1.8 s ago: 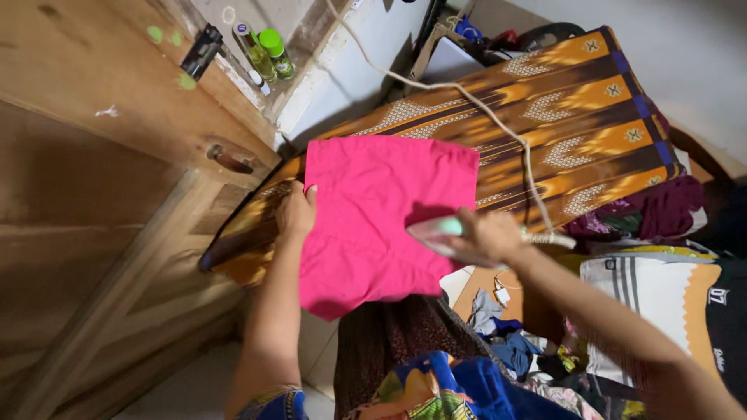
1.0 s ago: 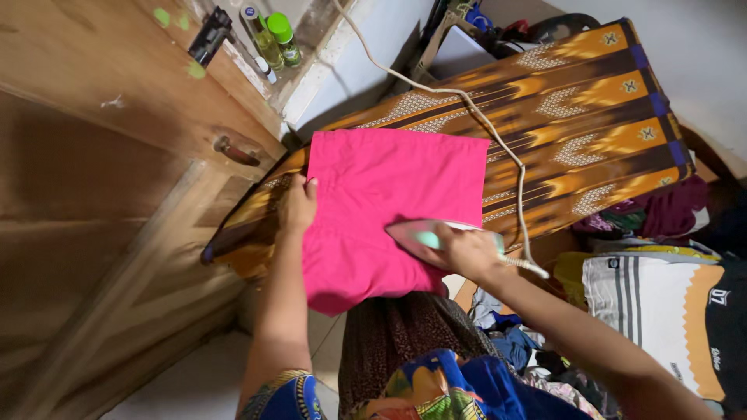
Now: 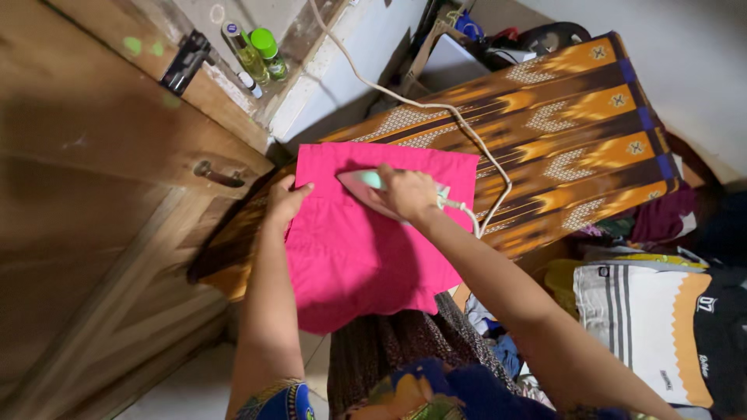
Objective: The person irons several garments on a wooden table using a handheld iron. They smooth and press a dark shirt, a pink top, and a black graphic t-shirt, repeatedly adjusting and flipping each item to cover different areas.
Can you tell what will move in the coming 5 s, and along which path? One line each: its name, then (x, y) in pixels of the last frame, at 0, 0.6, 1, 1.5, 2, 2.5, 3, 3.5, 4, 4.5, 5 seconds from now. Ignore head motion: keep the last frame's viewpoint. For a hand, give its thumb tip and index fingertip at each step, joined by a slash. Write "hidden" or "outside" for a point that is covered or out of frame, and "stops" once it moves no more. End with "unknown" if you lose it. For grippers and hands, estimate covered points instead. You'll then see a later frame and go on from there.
mint and white iron: (385, 191) (403, 173) (379, 207) (440, 173) (454, 229) (380, 251) (388, 257) (460, 248) (477, 239) (523, 184) (551, 168)
pink shorts: (376, 233) (377, 230) (383, 229) (381, 226) (384, 226) (383, 224) (383, 224) (373, 227) (373, 230) (380, 234) (519, 304)
left hand: (313, 185)/(311, 181) (314, 180)/(306, 178) (314, 178)/(300, 174) (312, 180)/(308, 180) (317, 219)/(303, 216) (309, 227)/(303, 225) (308, 226)/(300, 223) (305, 226)/(301, 224) (304, 228)/(299, 225) (327, 236)/(319, 210) (550, 368)/(581, 331)
right hand: (369, 189)/(386, 177) (386, 167)/(406, 156) (360, 201)/(377, 189) (425, 160)/(448, 150) (442, 232)/(457, 205) (371, 259)/(379, 239) (366, 259)/(385, 247) (446, 247)/(462, 237) (470, 233)/(489, 226) (512, 166)/(532, 136) (606, 323)/(592, 299)

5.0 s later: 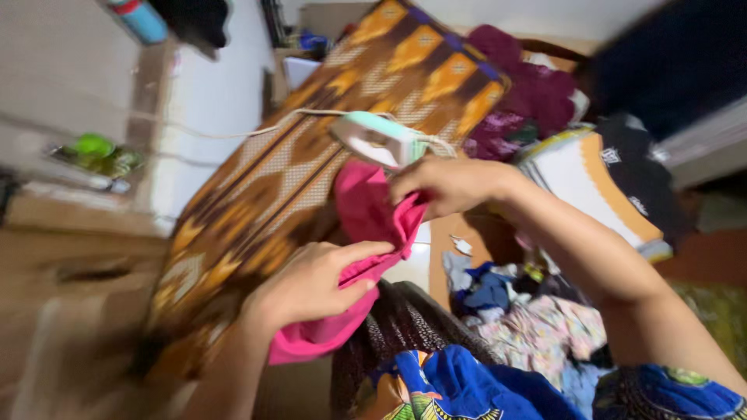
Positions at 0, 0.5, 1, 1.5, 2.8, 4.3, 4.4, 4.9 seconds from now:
pink shorts: (364, 251) (651, 226) (652, 202) (649, 179) stops
black graphic t-shirt: hidden hidden hidden hidden hidden (516, 341) (520, 336) (608, 337)
light blue garment: hidden (595, 369) (595, 369) (595, 369) (604, 344) (684, 348) stops
left hand: (370, 289)/(385, 245) (494, 214)/(498, 205) (585, 127)/(583, 123) (617, 63)/(625, 34) (522, 338)/(507, 334) (498, 326)/(491, 320) (501, 321)/(496, 319) (620, 317)/(619, 320)
right hand: (416, 226)/(396, 214) (715, 278)/(708, 251) (701, 263)/(704, 259) (681, 175)/(705, 180) (581, 386)/(571, 385) (506, 354)/(503, 348) (516, 352)/(518, 344) (602, 369)/(625, 359)

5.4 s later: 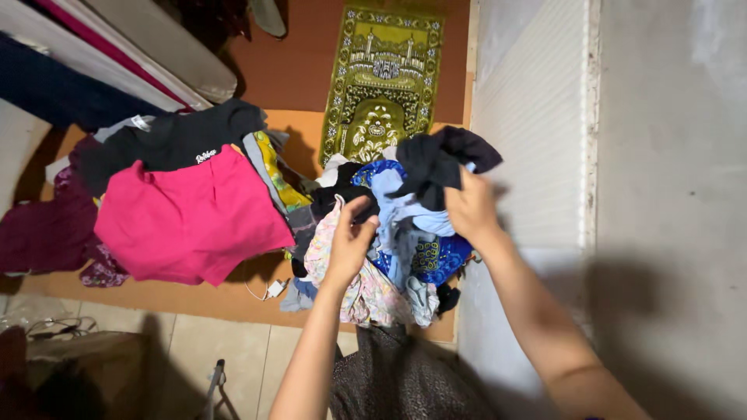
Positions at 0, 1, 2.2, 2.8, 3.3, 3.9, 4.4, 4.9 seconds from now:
black graphic t-shirt: (444, 163) (356, 213) (320, 232) (317, 242) (306, 313) (283, 215) (353, 292) (277, 234)
left hand: (376, 219)/(366, 198) (328, 228)/(337, 223) (325, 251)/(307, 225) (249, 212)/(256, 217) (446, 327)/(446, 337) (344, 260)/(296, 239) (389, 404)/(391, 375) (405, 288)/(388, 263)
right hand: (442, 175)/(440, 172) (391, 169)/(387, 141) (320, 227)/(306, 181) (390, 139)/(403, 120) (337, 275)/(331, 280) (257, 252)/(249, 253) (245, 261)/(241, 259) (176, 284)/(172, 271)

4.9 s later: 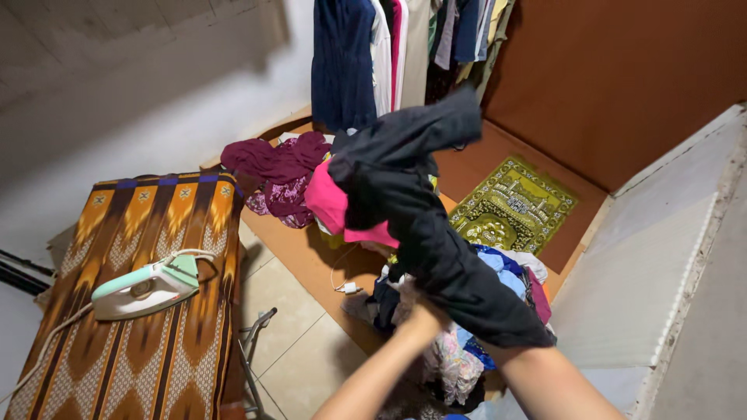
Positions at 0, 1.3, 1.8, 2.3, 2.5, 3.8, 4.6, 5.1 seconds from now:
mint and white iron: (147, 289) (147, 289) (147, 289) (147, 289) (147, 289) (186, 314) (147, 251) (147, 251)
black graphic t-shirt: (426, 216) (332, 299) (395, 218) (333, 267) (316, 294) (216, 406) outside outside
left hand: (492, 321)/(483, 298) (214, 258)/(211, 247) (370, 292)/(364, 264) (130, 321)/(91, 306) outside outside outside outside
right hand: (370, 201)/(369, 194) (533, 255)/(494, 259) (490, 139)/(479, 99) (499, 137)/(495, 139) (483, 137)/(481, 141) (187, 310)/(173, 297) (217, 312)/(229, 299) (235, 274)/(239, 269)

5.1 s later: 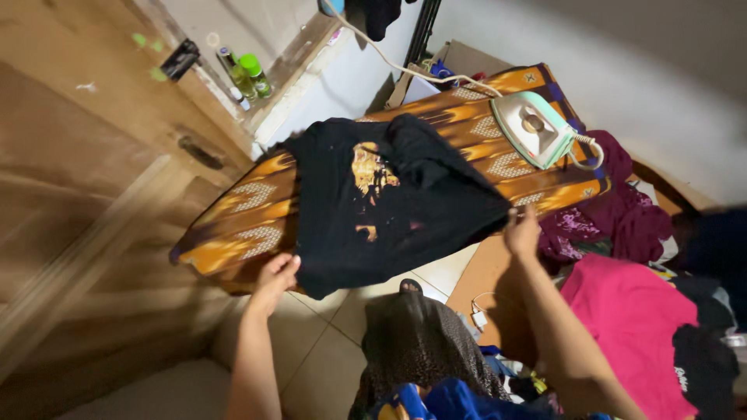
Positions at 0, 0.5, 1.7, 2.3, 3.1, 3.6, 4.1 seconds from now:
black graphic t-shirt: (379, 201) (377, 203) (366, 236) (372, 215) (385, 197) (389, 206) (384, 214)
left hand: (300, 258)/(302, 262) (144, 144)/(167, 138) (311, 330)/(299, 330) (391, 169)/(382, 171) (462, 145)/(462, 140) (428, 147)/(421, 153) (421, 170)/(417, 160)
right hand: (514, 209)/(518, 210) (568, 151)/(575, 147) (477, 252)/(484, 247) (471, 186)/(471, 178) (518, 183)/(519, 175) (486, 184)/(494, 183) (484, 207)/(485, 194)

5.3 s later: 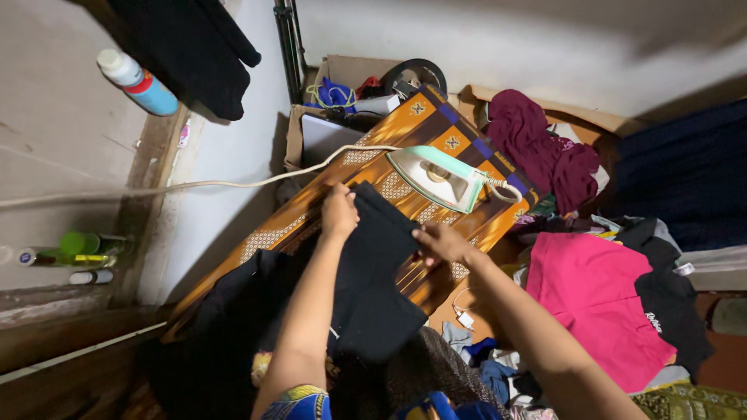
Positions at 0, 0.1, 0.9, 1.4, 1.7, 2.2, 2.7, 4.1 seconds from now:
mint and white iron: (438, 177) (438, 177) (438, 177) (438, 177) (438, 177) (433, 179) (372, 250) (387, 215)
black graphic t-shirt: (309, 309) (311, 309) (301, 324) (297, 322) (297, 322) (302, 315) (294, 336) (294, 335)
left hand: (354, 198)/(351, 198) (352, 195)/(347, 195) (418, 293)/(389, 247) (412, 274)/(404, 240) (389, 226)/(384, 199) (332, 223)/(317, 212) (307, 261)/(295, 256) (310, 250)/(289, 241)
right hand: (414, 237)/(421, 242) (415, 232)/(424, 232) (420, 230)/(424, 227) (430, 233)/(434, 223) (412, 289)/(401, 264) (428, 172)/(439, 143) (359, 263)/(366, 240) (367, 204)/(384, 189)

